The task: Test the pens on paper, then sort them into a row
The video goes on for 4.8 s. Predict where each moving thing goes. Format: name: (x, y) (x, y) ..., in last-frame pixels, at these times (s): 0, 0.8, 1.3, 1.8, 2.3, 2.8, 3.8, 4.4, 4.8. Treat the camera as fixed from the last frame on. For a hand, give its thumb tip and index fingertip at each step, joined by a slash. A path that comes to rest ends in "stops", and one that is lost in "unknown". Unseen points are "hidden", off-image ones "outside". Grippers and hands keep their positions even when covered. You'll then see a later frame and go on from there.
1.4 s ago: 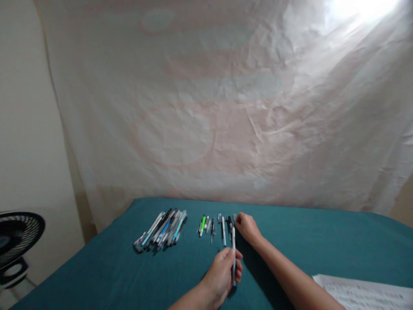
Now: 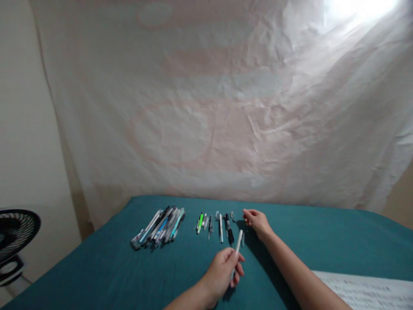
white pen barrel: (236, 256) (220, 248) (238, 229) (234, 231) (237, 235) stops
dark translucent pen: hidden hidden hidden hidden hidden hidden hidden (208, 216) (227, 234)
thin clear ink refill: (243, 232) (239, 235) (236, 237) (236, 237) (236, 237) hidden hidden hidden hidden
left hand: (239, 251)/(243, 261) (225, 240)/(231, 246) (226, 240)/(233, 250) (226, 238)/(230, 245) (182, 227)/(182, 224) (182, 225)/(178, 214) (185, 230)/(183, 227) (202, 224)/(203, 227) (228, 239)/(230, 244)
right hand: (244, 209)/(244, 214) (227, 226)/(228, 232) (238, 213)/(240, 221) (240, 218)/(239, 222) (241, 219)/(239, 222) (241, 218)/(239, 221) (240, 218)/(239, 222) (238, 210)/(236, 216) (230, 208)/(233, 217)

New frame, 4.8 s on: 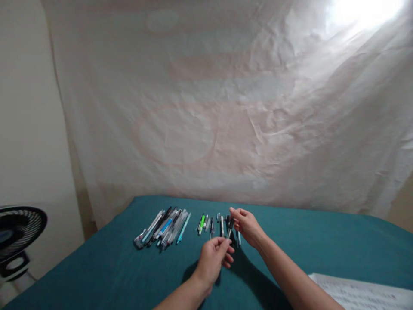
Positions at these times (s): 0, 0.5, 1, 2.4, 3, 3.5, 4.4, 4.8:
dark translucent pen: (229, 235) (228, 242) (228, 242) (231, 244) stops
left hand: (230, 240)/(232, 245) (229, 243)/(233, 248) (228, 242)/(233, 248) (229, 243)/(236, 248) (230, 243)/(235, 252) stops
right hand: (232, 209)/(235, 219) (231, 215)/(233, 223) (231, 218)/(231, 224) (236, 220)/(231, 221) (234, 222)/(230, 223) (235, 222)/(230, 223) (238, 211)/(233, 211) (245, 219)/(244, 217)

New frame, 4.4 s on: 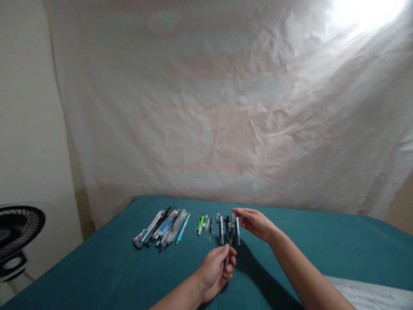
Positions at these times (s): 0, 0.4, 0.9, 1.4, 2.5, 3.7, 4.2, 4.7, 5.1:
thin dark ink refill: hidden hidden hidden hidden (232, 233) (247, 237) (247, 237) (246, 236) (246, 241)
right hand: (237, 211)/(233, 212) (244, 220)/(243, 218) (246, 221)/(243, 221) (243, 221)/(240, 222) (233, 224)/(231, 227) (244, 220)/(245, 216) (244, 221)/(245, 217) (243, 217)/(242, 219) (229, 230)/(227, 234)

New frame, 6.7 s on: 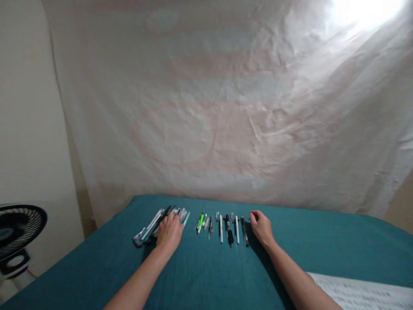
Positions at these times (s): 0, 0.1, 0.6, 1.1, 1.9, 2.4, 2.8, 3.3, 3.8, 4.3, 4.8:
teal pen: (186, 220) (185, 221) (187, 221) (231, 218) (260, 240) (257, 244) (254, 246) (254, 245) (253, 247) (253, 248) (250, 248)
translucent teal pen tip section: hidden hidden hidden (233, 207) (256, 233) (256, 236) (254, 235) stops
left hand: (183, 224)/(181, 223) (184, 225)/(181, 225) (186, 224)/(181, 227) (224, 228)/(221, 235) (249, 247)/(248, 253) (250, 248)/(248, 256) (246, 242)/(252, 256) (246, 242)/(252, 251) stops
right hand: (251, 214)/(249, 214) (250, 214)/(249, 214) (253, 212)/(252, 212) (242, 202)/(237, 208) (255, 223)/(255, 231) (256, 226)/(256, 232) (257, 226)/(253, 228) (256, 227)/(252, 230) (255, 226)/(251, 230) (254, 228)/(249, 228) (254, 229)/(251, 226)

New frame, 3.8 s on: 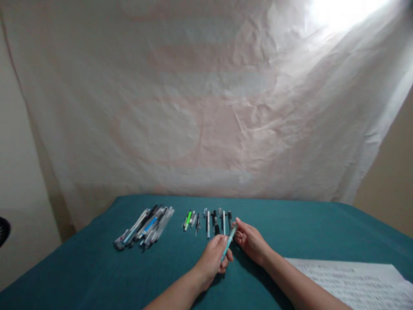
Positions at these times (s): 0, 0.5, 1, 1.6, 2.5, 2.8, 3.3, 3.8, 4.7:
teal pen: (228, 243) (228, 245) (227, 245) (227, 244) (226, 255) (225, 255) (222, 256) (222, 256) (220, 246)
translucent teal pen tip section: (234, 229) (234, 230) (233, 230) (234, 230) (248, 216) (234, 218) stops
white ink refill: hidden hidden hidden hidden (235, 234) (235, 233) (229, 230) (227, 230) (234, 229)
left hand: (227, 236)/(231, 244) (229, 237)/(233, 246) (228, 237)/(232, 246) (228, 239)/(233, 247) (231, 243)/(236, 244) (230, 242)/(235, 243) (226, 238)/(230, 240) (226, 237)/(229, 238) (215, 229)/(220, 230)
right hand: (238, 221)/(234, 225) (238, 223)/(233, 223) (237, 224)/(234, 221) (237, 223)/(235, 221) (249, 210)/(247, 207) (233, 213)/(235, 214) (233, 211)/(234, 214) (228, 226)/(228, 229) (232, 220)/(234, 225)

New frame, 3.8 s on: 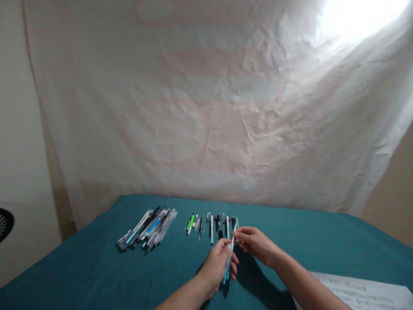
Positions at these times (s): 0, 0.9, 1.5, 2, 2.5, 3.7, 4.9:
teal pen: (228, 263) (227, 253) (227, 232) (245, 233) (243, 233) (243, 233) hidden
gray pen: hidden hidden hidden hidden hidden (208, 216) (236, 266)
left hand: (233, 244)/(235, 245) (222, 234)/(227, 236) (214, 227)/(217, 226) (175, 223)/(176, 217) (167, 222)/(168, 218) (206, 219)/(207, 219) (240, 242)/(243, 247)
right hand: (235, 232)/(235, 236) (238, 226)/(240, 231) (228, 238)/(231, 241) (243, 233)/(246, 230) (245, 233)/(244, 230) (246, 232)/(245, 228) (234, 226)/(236, 241)

